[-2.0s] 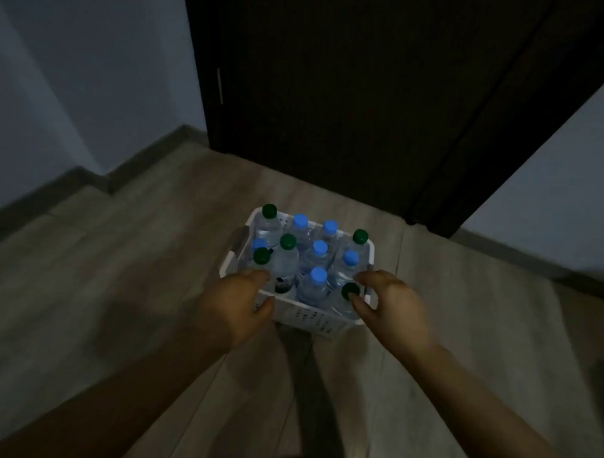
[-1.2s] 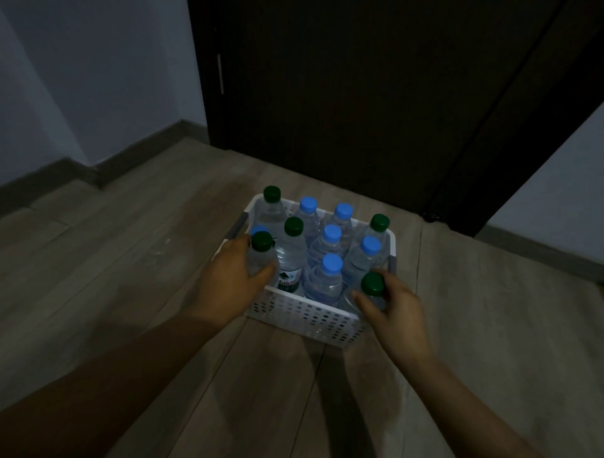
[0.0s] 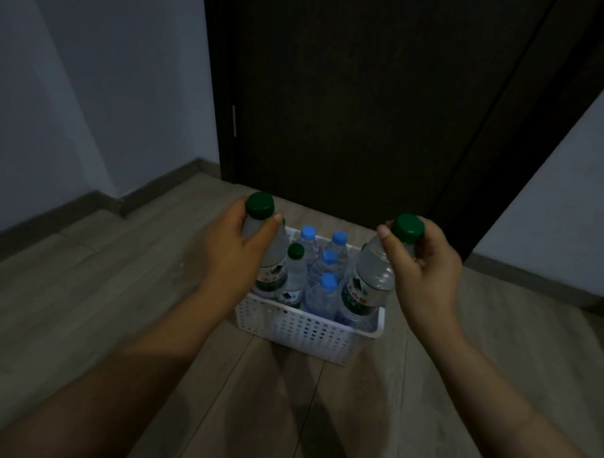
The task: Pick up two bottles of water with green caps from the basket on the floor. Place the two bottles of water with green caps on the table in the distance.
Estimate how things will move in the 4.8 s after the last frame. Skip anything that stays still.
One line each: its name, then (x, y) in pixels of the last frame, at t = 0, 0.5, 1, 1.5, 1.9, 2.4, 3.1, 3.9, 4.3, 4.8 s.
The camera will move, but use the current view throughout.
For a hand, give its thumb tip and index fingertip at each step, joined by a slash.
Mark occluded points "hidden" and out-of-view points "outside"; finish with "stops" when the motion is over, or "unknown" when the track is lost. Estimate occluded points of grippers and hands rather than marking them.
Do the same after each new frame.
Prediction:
green-capped water bottle: (267, 253) (272, 85) hidden hidden hidden hidden hidden hidden hidden hidden
green-capped water bottle: (374, 274) (479, 14) hidden hidden hidden hidden hidden hidden hidden hidden
left hand: (277, 216)/(275, 215) outside unknown
right hand: (384, 229)/(387, 229) outside unknown

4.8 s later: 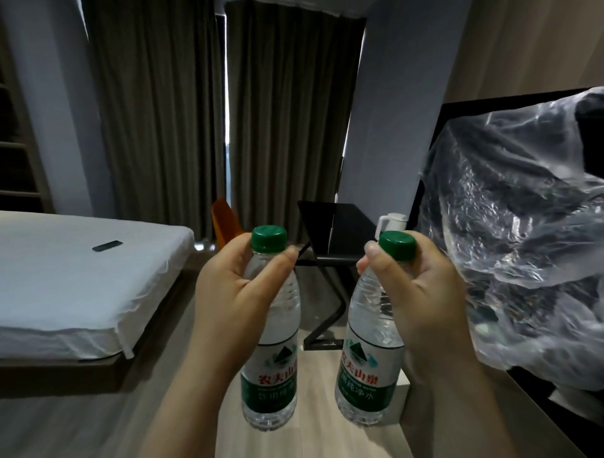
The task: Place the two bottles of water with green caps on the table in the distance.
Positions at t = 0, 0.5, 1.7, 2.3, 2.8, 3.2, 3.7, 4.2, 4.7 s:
green-capped water bottle: (271, 330) (261, 230) (267, 174) (270, 168) (286, 165) (291, 164) (300, 171) (309, 185) (312, 190)
green-capped water bottle: (376, 332) (309, 222) (291, 172) (288, 166) (300, 165) (302, 166) (309, 172) (318, 184) (320, 190)
left hand: (291, 251)/(292, 252) (274, 192)/(274, 194) (273, 158)/(272, 159) (276, 156)/(276, 156) (291, 155)/(290, 156) (296, 157)/(296, 156) (305, 166)/(305, 166) (312, 182)/(312, 179) (314, 188)/(314, 185)
right hand: (370, 243)/(367, 251) (315, 183)/(315, 190) (293, 156)/(294, 161) (290, 154)/(291, 156) (302, 155)/(303, 157) (304, 157)/(306, 159) (311, 167)/(311, 167) (318, 179)/(319, 179) (320, 185)/(321, 185)

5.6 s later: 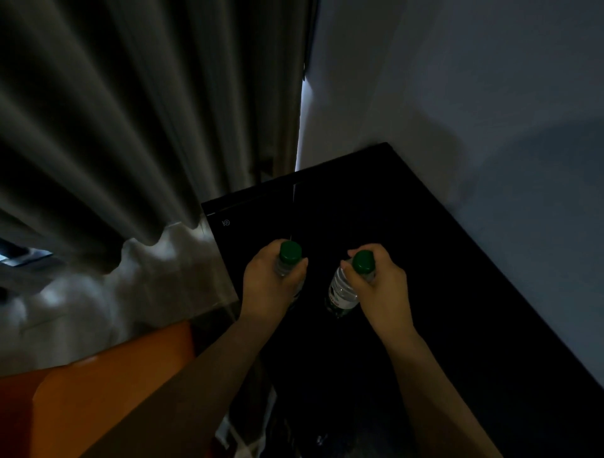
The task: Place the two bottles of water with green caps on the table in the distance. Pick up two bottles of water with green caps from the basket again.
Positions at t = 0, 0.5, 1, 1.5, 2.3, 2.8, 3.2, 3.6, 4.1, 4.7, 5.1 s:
green-capped water bottle: (290, 272) (293, 283) (269, 298) (269, 298) hidden hidden hidden hidden hidden hidden hidden
green-capped water bottle: (347, 285) (349, 293) (347, 301) (347, 301) hidden hidden hidden hidden hidden hidden hidden
left hand: (305, 258)/(300, 253) (311, 264)/(296, 243) (323, 352)/(334, 292) outside unknown
right hand: (343, 264)/(351, 257) (353, 283)/(373, 254) (383, 389)/(427, 347) outside unknown

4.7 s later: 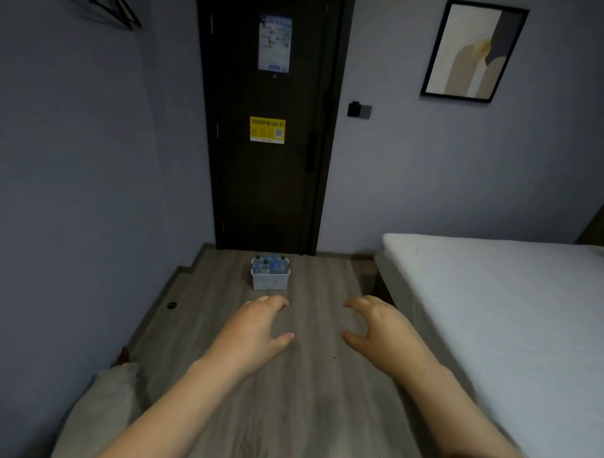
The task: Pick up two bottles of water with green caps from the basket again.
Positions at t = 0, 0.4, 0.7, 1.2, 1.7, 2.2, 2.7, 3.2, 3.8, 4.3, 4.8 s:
left hand: (296, 330)/(291, 300) (299, 247)/(295, 233) (294, 224)/(290, 213) (275, 198)/(274, 192) (270, 190)/(269, 185) (278, 185)/(275, 184) (273, 201)/(270, 201) (269, 240)/(267, 238) (267, 264)/(266, 259) stops
right hand: (338, 331)/(341, 297) (328, 244)/(329, 227) (318, 221)/(317, 209) (295, 199)/(295, 192) (289, 193)/(289, 188) (293, 188)/(292, 186) (290, 202)/(289, 201) (284, 237)/(284, 236) (284, 259)/(284, 255) (283, 260)/(285, 257) (279, 258)/(281, 257)

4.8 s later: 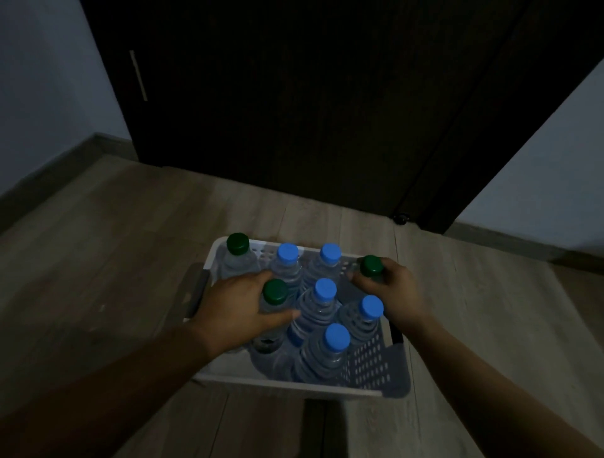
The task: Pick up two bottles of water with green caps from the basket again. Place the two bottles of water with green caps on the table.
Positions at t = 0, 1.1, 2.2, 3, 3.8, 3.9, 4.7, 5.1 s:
green-capped water bottle: (272, 319) (289, 273) hidden hidden hidden hidden hidden hidden
green-capped water bottle: (363, 283) (438, 243) hidden hidden hidden hidden hidden hidden
left hand: (301, 312)/(288, 289) (319, 224)/(318, 221) unknown
right hand: (349, 270)/(357, 263) (443, 178)/(445, 171) unknown

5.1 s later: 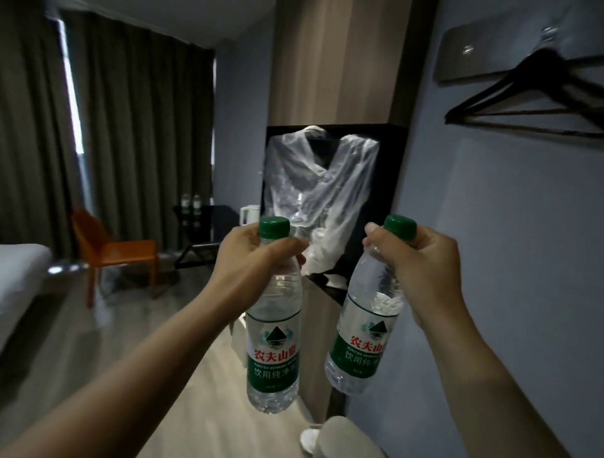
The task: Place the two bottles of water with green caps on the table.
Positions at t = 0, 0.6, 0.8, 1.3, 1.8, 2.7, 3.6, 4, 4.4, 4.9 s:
green-capped water bottle: (274, 318) (215, 263) (187, 249) (142, 215) (153, 194) (134, 181) (150, 179) (152, 179) (157, 182) (171, 187)
green-capped water bottle: (369, 309) (279, 251) (243, 240) (189, 211) (188, 191) (161, 180) (172, 180) (170, 181) (174, 185) (187, 186)
left hand: (303, 239)/(303, 248) (226, 211)/(224, 216) (197, 204)/(196, 210) (154, 184)/(153, 191) (161, 172)/(160, 178) (141, 167)/(140, 170) (156, 169)/(153, 172) (159, 172)/(157, 174) (164, 177)/(162, 180) (176, 184)/(174, 186)
right hand: (368, 226)/(371, 236) (269, 201)/(274, 211) (233, 197)/(239, 206) (183, 180)/(189, 188) (183, 169)/(186, 170) (159, 164)/(163, 168) (170, 169)/(174, 173) (171, 173)/(173, 175) (176, 178)/(178, 181) (187, 182)/(189, 185)

